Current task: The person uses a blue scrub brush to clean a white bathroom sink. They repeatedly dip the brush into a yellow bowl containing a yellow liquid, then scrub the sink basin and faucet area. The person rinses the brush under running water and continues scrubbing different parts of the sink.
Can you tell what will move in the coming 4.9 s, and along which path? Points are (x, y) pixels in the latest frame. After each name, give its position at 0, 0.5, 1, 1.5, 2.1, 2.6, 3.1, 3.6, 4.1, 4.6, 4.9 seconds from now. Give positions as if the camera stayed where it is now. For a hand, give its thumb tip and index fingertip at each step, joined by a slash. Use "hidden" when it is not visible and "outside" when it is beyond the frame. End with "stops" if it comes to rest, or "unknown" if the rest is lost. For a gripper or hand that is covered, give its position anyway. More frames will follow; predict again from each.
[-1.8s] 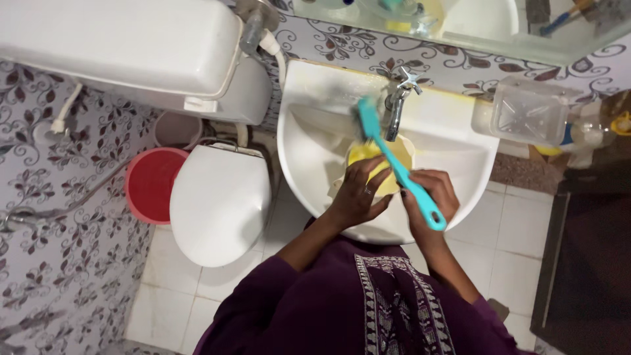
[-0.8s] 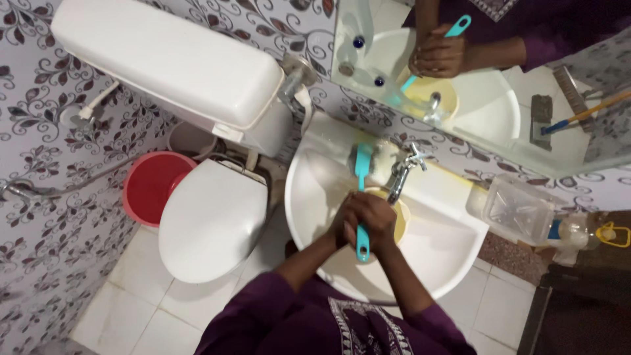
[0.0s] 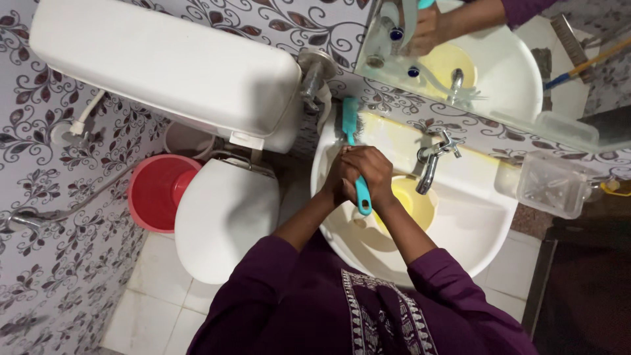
turquoise scrub brush: (355, 156) (358, 157) (372, 166) (393, 175) (412, 177) (412, 181) (409, 194) (401, 205) (387, 205) (374, 196) (368, 172)
left hand: (371, 174)/(371, 167) (369, 176)/(368, 171) (383, 179)/(383, 171) (401, 194)/(403, 181) (420, 198)/(424, 187) (420, 202)/(424, 192) (418, 212)/(419, 207) (410, 224)/(408, 215) (394, 208)/(394, 202) (380, 202)/(380, 196) (379, 178)/(380, 172)
right hand: (341, 179)/(346, 159) (349, 180)/(353, 158) (362, 182)/(366, 167) (377, 193)/(386, 175) (395, 191)/(407, 175) (396, 196)/(408, 179) (394, 212)/(404, 195) (390, 224)/(398, 208) (373, 227)/(384, 211) (359, 220)/(368, 201) (356, 201)/(363, 178)

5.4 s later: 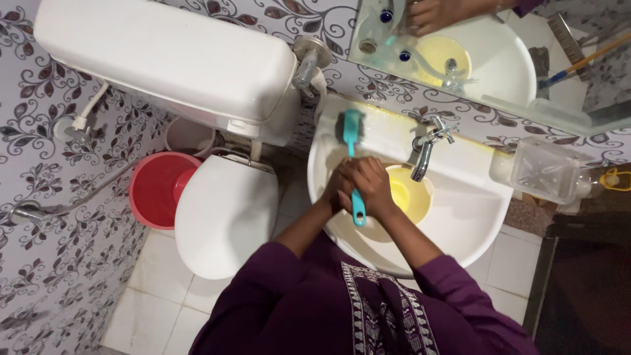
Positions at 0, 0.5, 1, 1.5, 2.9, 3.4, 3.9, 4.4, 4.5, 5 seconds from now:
turquoise scrub brush: (354, 168) (350, 169) (374, 142) (370, 147) (382, 148) (368, 148) (404, 165) (353, 143) (345, 142) (407, 175)
left hand: (366, 177)/(369, 169) (363, 183)/(364, 175) (388, 165)/(389, 157) (387, 146)/(383, 143) unknown
right hand: (338, 192)/(343, 168) (336, 194)/(341, 171) (358, 165)/(365, 141) (351, 170)/(358, 146) (361, 170)/(371, 146) (348, 172)/(355, 147) (381, 185)/(393, 162) (336, 169)/(341, 146) (332, 170)/(336, 145) (384, 193)/(398, 170)

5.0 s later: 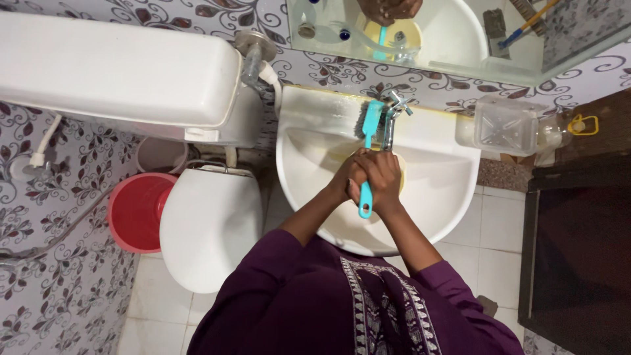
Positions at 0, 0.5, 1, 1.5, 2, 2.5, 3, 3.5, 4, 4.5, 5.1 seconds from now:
turquoise scrub brush: (367, 159) (318, 153) (358, 171) (324, 154) (348, 162) (344, 167) (345, 160) (356, 168) (320, 153) (373, 167) (323, 151)
right hand: (348, 180)/(357, 156) (307, 182)/(308, 154) (338, 193)/(345, 168) (311, 183)/(312, 159) (332, 187)/(337, 161) (330, 192)/(336, 167) (334, 187)/(340, 163) (341, 191)/(346, 168) (311, 183)/(310, 156) (357, 189)/(365, 164) (316, 182)/(316, 152)

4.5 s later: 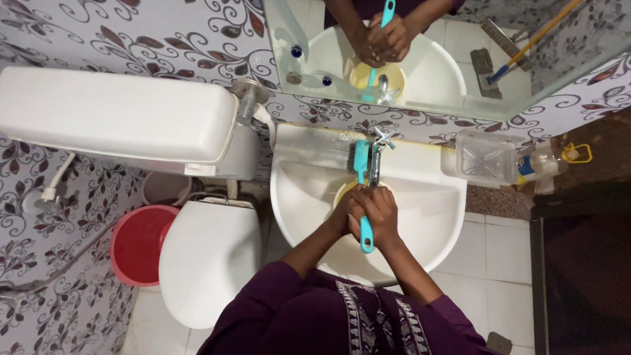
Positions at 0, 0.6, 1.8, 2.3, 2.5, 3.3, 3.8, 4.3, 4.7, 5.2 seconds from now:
turquoise scrub brush: (363, 195) (317, 180) (367, 189) (314, 169) (343, 175) (315, 169) (345, 177) (326, 185) (350, 189) (319, 185)
left hand: (378, 217)/(378, 207) (338, 195)/(338, 185) (380, 211)/(386, 199) (335, 184)/(337, 172) (361, 194)/(364, 183) (336, 187)/(337, 176) (363, 201)/(365, 189) (347, 204)/(347, 194) (367, 213)/(367, 206) (338, 201)/(339, 195)
right hand: (347, 216)/(354, 192) (308, 208)/(308, 180) (348, 207)/(358, 185) (304, 195)/(304, 169) (328, 197)/(335, 173) (302, 195)/(305, 169) (329, 199)/(336, 175) (312, 212)/(316, 186) (330, 212)/(339, 188) (306, 213)/(309, 186)

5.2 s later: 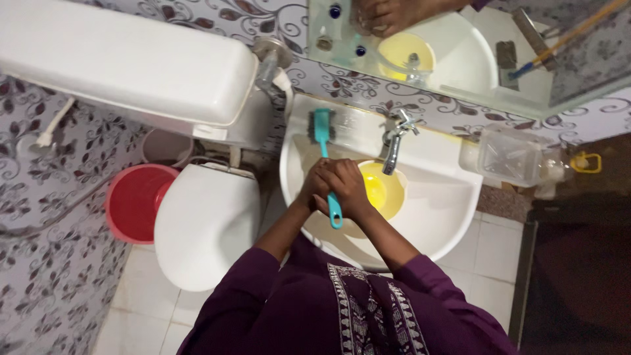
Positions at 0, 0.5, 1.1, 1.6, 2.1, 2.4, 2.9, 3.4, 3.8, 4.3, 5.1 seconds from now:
turquoise scrub brush: (327, 168) (349, 177) (359, 184) (330, 163) (371, 189) (347, 175) (343, 184) (342, 182) (347, 181) (331, 169) (340, 177)
left hand: (345, 185)/(346, 179) (367, 202)/(369, 193) (375, 208)/(377, 201) (344, 181)/(346, 175) (382, 209)/(386, 202) (359, 192)/(363, 185) (360, 197)/(364, 189) (355, 194)/(360, 186) (361, 192)/(366, 184) (344, 180)/(350, 171) (350, 186)/(355, 178)
right hand: (314, 197)/(319, 169) (329, 201)/(339, 176) (342, 208)/(351, 182) (315, 191)/(322, 162) (352, 212)/(364, 187) (331, 202)/(340, 174) (330, 212)/(337, 185) (327, 210)/(333, 182) (334, 208)/(341, 182) (317, 198)/(323, 171) (324, 204)/(332, 176)

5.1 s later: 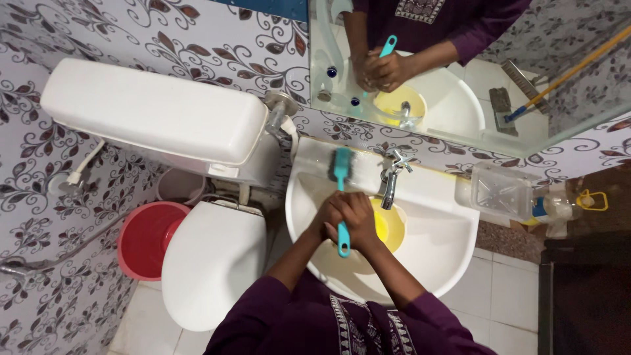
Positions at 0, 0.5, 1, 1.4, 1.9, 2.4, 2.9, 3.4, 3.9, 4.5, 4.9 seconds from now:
turquoise scrub brush: (341, 201) (361, 212) (326, 192) (361, 202) (313, 188) (384, 239) (384, 232) (387, 230) stops
pale yellow plastic bowl with handle: (378, 225) (378, 225) (378, 225) (378, 225) (378, 225) (378, 225) (376, 211) stops
left hand: (351, 211)/(357, 204) (377, 232)/(380, 224) (339, 211)/(350, 193) (373, 222)/(376, 216) (333, 205)/(336, 196) (396, 268)/(390, 256) (373, 243)/(369, 214) (354, 238)/(347, 221) stops
right hand: (325, 225)/(333, 199) (343, 233)/(353, 209) (311, 219)/(317, 191) (342, 223)/(352, 200) (300, 215)/(304, 187) (373, 250)/(384, 228) (393, 242)/(399, 230) (393, 244)/(395, 237) (402, 246)/(402, 240) (406, 241)/(403, 235) (405, 240)/(403, 235)

